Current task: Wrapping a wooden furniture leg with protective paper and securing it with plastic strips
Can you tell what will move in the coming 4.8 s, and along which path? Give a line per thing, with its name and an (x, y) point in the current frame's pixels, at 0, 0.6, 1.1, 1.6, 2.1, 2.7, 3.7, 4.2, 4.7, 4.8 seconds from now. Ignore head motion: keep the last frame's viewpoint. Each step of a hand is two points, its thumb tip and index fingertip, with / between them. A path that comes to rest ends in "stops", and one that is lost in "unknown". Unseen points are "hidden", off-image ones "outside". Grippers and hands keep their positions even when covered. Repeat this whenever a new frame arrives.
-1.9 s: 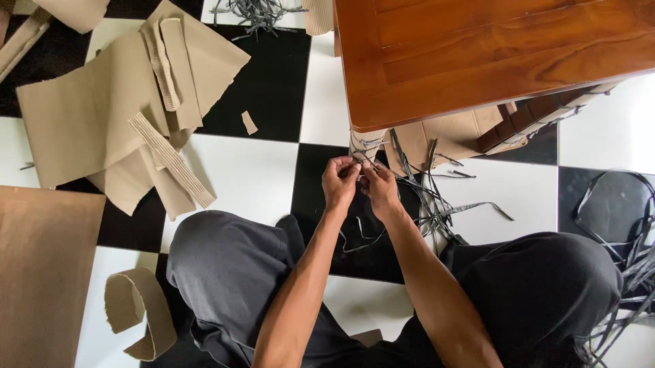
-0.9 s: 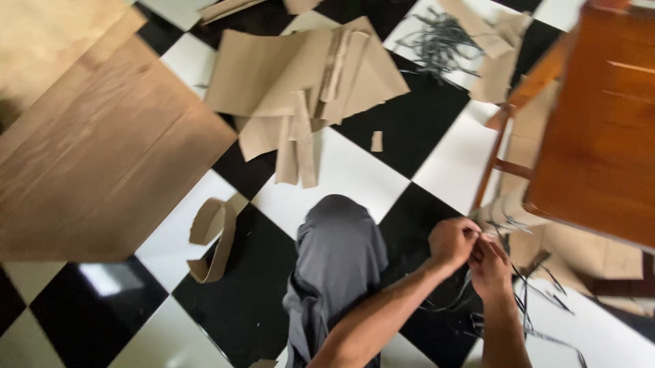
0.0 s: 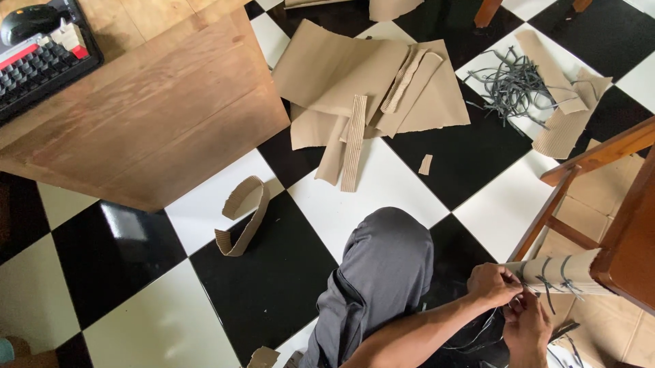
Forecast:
dark plastic tie strip: (522, 280) (512, 277) (486, 261) (487, 261) (483, 262) (490, 267) stops
left hand: (519, 286)/(514, 288) (508, 282)/(492, 277) (483, 269)/(481, 264) (486, 264)/(485, 260) (477, 263)/(468, 265) (484, 268)/(485, 264) (491, 272)/(492, 272) (482, 266)/(487, 266) stops
right hand: (529, 293)/(524, 288) (518, 286)/(513, 283) (489, 267)/(486, 269) (494, 268)/(492, 270) (503, 274)/(499, 278) (506, 273)/(500, 274) (496, 272)/(499, 273) (495, 278)/(499, 275) (503, 279)/(506, 279) (503, 279)/(506, 280)

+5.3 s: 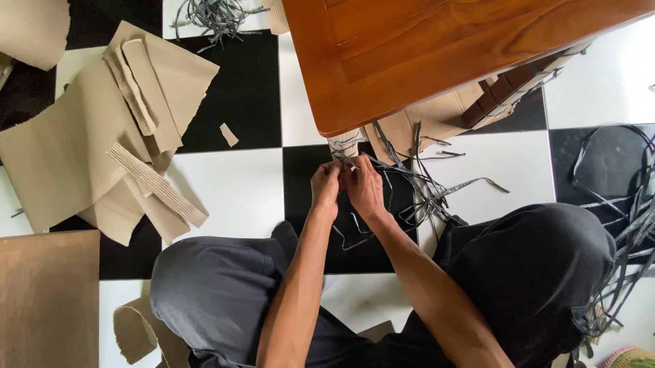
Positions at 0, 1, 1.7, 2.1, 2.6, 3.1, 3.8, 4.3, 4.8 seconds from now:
dark plastic tie strip: (358, 225) (358, 225) (358, 225) (358, 225) (380, 194) (379, 162) (352, 154) (347, 168) (339, 155)
left hand: (339, 165)/(341, 166) (341, 162)/(341, 161) (334, 156)/(334, 158) (335, 156)/(336, 158) (335, 177)/(334, 180) (330, 168)/(331, 168) (317, 165)/(320, 163) (324, 186)/(329, 187) (325, 187)/(329, 189)
right hand: (347, 170)/(349, 168) (347, 171)/(345, 165) (352, 169)/(355, 165) (356, 170)/(359, 169) (377, 204)/(382, 195) (388, 162)/(390, 156) (364, 158)/(360, 154) (372, 181)/(367, 171) (366, 183)/(357, 180)

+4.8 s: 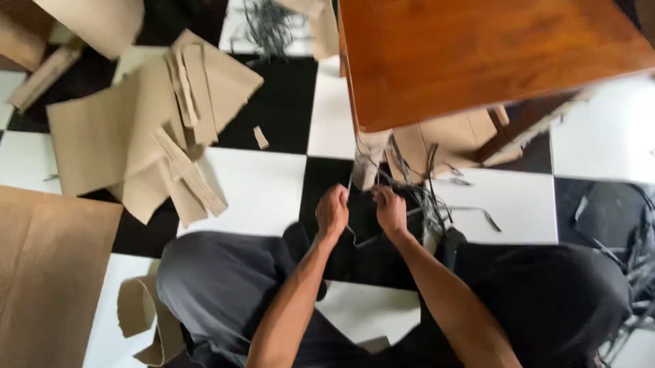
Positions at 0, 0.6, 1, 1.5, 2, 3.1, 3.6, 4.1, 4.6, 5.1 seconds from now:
dark plastic tie strip: (358, 174) (354, 190) (350, 179) (355, 200) (362, 199) (365, 201) (377, 192) (369, 194) (367, 188) (365, 187)
left hand: (342, 201)/(345, 204) (343, 207)/(345, 206) (334, 200)/(335, 199) (351, 205)/(354, 205) (357, 201)/(358, 202) (359, 206)/(362, 203) (368, 206)/(352, 188) (348, 193)/(343, 163) (352, 183)/(360, 167) (342, 178)/(347, 183)
right hand: (379, 203)/(371, 199) (368, 198)/(365, 197) (368, 204)/(365, 204) (356, 208)/(355, 212) (365, 204)/(362, 204) (376, 196)/(374, 198) (384, 188)/(381, 185) (379, 179)/(379, 184) stops

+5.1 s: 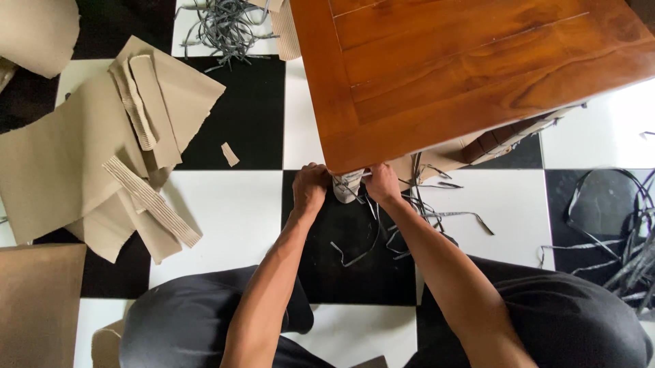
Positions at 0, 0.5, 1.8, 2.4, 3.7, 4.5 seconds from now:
dark plastic tie strip: (351, 180) (342, 188) (348, 197) (347, 192) stops
left hand: (325, 173)/(331, 177) (324, 198)/(328, 200) (348, 211)/(352, 214) (340, 197)/(343, 197) (336, 188)/(336, 189) (324, 185)/(329, 187)
right hand: (363, 171)/(365, 172) (362, 191)/(361, 189) (349, 200)/(348, 200) (350, 206)/(350, 203) (355, 198)/(357, 199) (365, 189)/(365, 193)

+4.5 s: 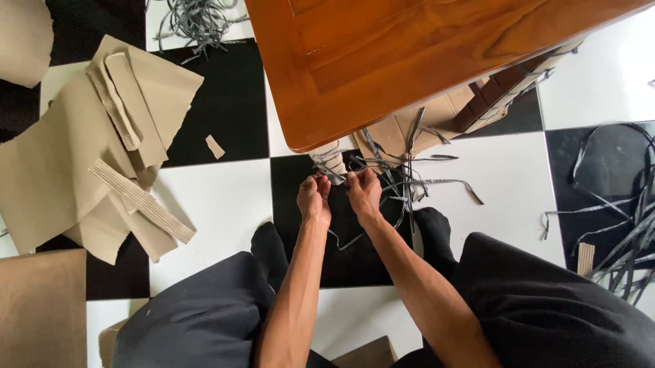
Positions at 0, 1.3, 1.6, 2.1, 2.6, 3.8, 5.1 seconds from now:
left hand: (309, 174)/(314, 175) (325, 176)/(322, 176) (328, 175)/(324, 176) (328, 176)/(329, 179) (330, 176)/(330, 180) (327, 176)/(326, 173) (322, 173)/(319, 173)
right hand: (351, 173)/(352, 177) (333, 182)/(328, 186) (328, 184)/(324, 189) (329, 184)/(328, 190) (335, 180)/(333, 184) (332, 170)/(330, 175) (343, 176)/(339, 179)

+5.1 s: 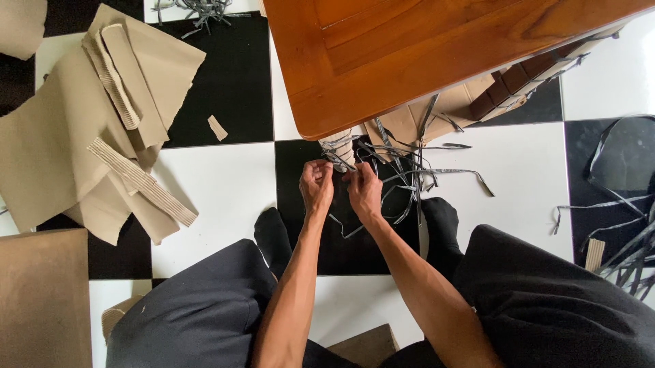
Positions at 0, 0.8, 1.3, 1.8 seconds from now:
left hand: (332, 166)/(329, 166) (338, 169)/(336, 171) (332, 165)/(331, 168) (336, 224)/(334, 222)
right hand: (354, 170)/(350, 173) (342, 179)/(342, 185) (350, 189)/(350, 190) (371, 225)/(375, 217)

